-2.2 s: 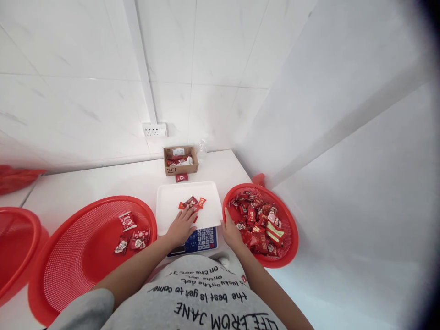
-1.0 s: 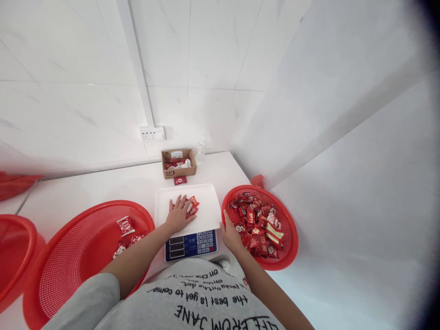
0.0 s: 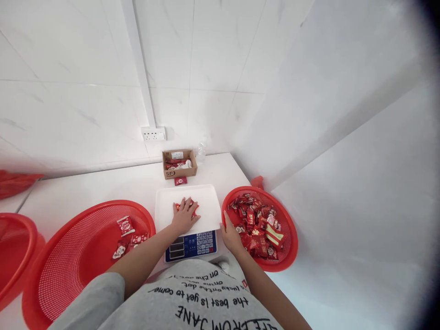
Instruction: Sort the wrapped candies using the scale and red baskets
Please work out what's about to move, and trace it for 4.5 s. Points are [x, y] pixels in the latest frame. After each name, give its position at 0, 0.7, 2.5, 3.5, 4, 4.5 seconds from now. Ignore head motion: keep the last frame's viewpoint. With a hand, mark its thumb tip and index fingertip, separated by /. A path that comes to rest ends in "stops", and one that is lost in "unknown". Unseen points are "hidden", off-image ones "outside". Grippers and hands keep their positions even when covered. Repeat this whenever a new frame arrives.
red plastic basket: [12, 257] [12, 257] [10, 295] hidden hidden [89, 256]
left hand: [199, 215]/[197, 202] [177, 229]/[177, 211] [92, 233]/[65, 225] unknown

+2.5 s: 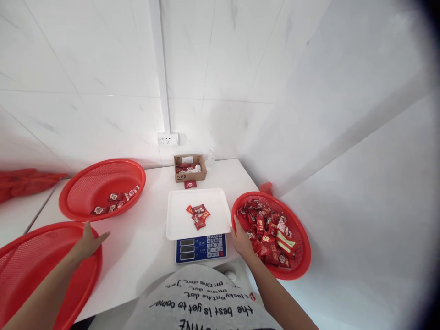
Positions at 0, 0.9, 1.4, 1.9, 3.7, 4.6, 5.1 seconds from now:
red plastic basket: [45, 278] hidden hidden [110, 251] stops
right hand: [232, 227]/[234, 216] [232, 228]/[234, 216] [232, 228]/[234, 216] [232, 228]/[234, 216] [243, 219]/[242, 210] [239, 227]/[236, 218] [243, 223]/[239, 217]

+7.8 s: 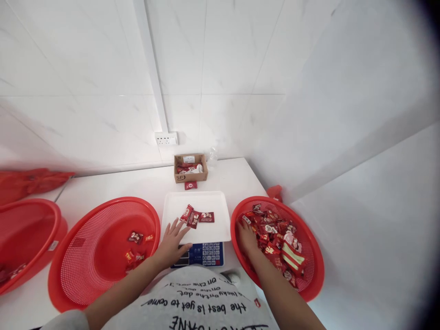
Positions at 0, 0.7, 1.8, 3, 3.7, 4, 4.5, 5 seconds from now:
small red wrapped candy: hidden [232, 226] hidden [192, 231] [192, 231] [192, 231] [188, 236] [191, 229]
red wrapped candy with white circle: hidden hidden hidden hidden [238, 237] [181, 233] stops
left hand: [190, 243]/[191, 229] [188, 243]/[189, 232] [205, 228]/[209, 218] [182, 246]/[185, 240] [179, 246]/[183, 241] [181, 248]/[185, 241] [181, 248]/[187, 238] [182, 236]/[187, 224]
right hand: [242, 232]/[237, 223] [233, 227]/[234, 217] [228, 246]/[234, 227] [242, 243]/[238, 246] [247, 228]/[248, 227] [223, 225]/[224, 217] [229, 244]/[229, 227] [228, 244]/[230, 226]

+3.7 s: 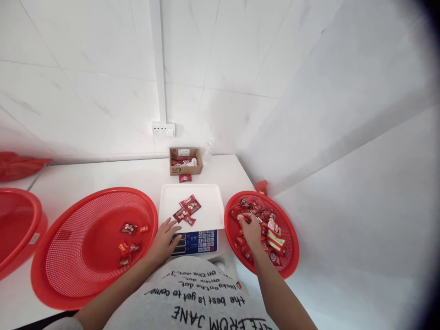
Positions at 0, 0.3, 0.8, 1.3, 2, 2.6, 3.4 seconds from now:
red plastic basket: [96, 247] [96, 247] [96, 247] [96, 247] [95, 249] [100, 220] [68, 180]
red wrapped candy with white circle: [243, 218] [198, 216] stops
left hand: [179, 234]/[181, 229] [180, 235]/[183, 230] [179, 236]/[185, 227] [180, 225]/[184, 214] [155, 243]/[154, 224] [146, 227]/[149, 213] unknown
right hand: [241, 216]/[241, 215] [221, 212]/[222, 206] [224, 231]/[224, 216] stops

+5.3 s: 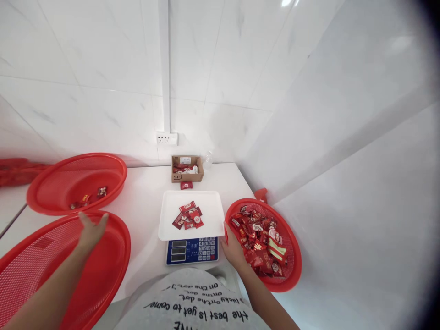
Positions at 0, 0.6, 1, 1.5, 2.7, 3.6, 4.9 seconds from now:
red plastic basket: [62, 275] [100, 260] stops
bunch of dark red wrapped candies: [187, 215] [187, 215] [191, 214] [190, 208] [136, 233] stops
red wrapped candy with white circle: [197, 220] [197, 220] [197, 220] [197, 220] [197, 220] [158, 212] [88, 239]
left hand: [115, 215]/[89, 213] [176, 213]/[170, 199] [197, 226]/[196, 207] [192, 210]/[193, 206] [191, 226]/[198, 216] [157, 218]/[155, 212] [167, 228]/[158, 213]
right hand: [223, 240]/[224, 223] [223, 239]/[224, 223] [223, 239]/[224, 223] [223, 238]/[225, 223] [223, 238]/[225, 222] [223, 238]/[224, 223] [240, 231]/[242, 221]

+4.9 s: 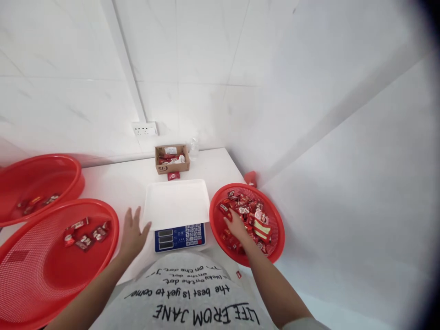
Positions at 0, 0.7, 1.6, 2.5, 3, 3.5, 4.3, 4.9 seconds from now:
left hand: [148, 221]/[139, 207] [179, 238]/[177, 223] [176, 236]/[175, 223] [180, 238]/[180, 226] [179, 240]/[180, 228] [177, 242]/[179, 229] stops
right hand: [225, 216]/[228, 206] [218, 229]/[213, 219] [219, 232]/[214, 218] [226, 213]/[226, 212] [224, 220]/[222, 208] [218, 224]/[216, 211] [229, 212]/[229, 210] [219, 220]/[217, 216]

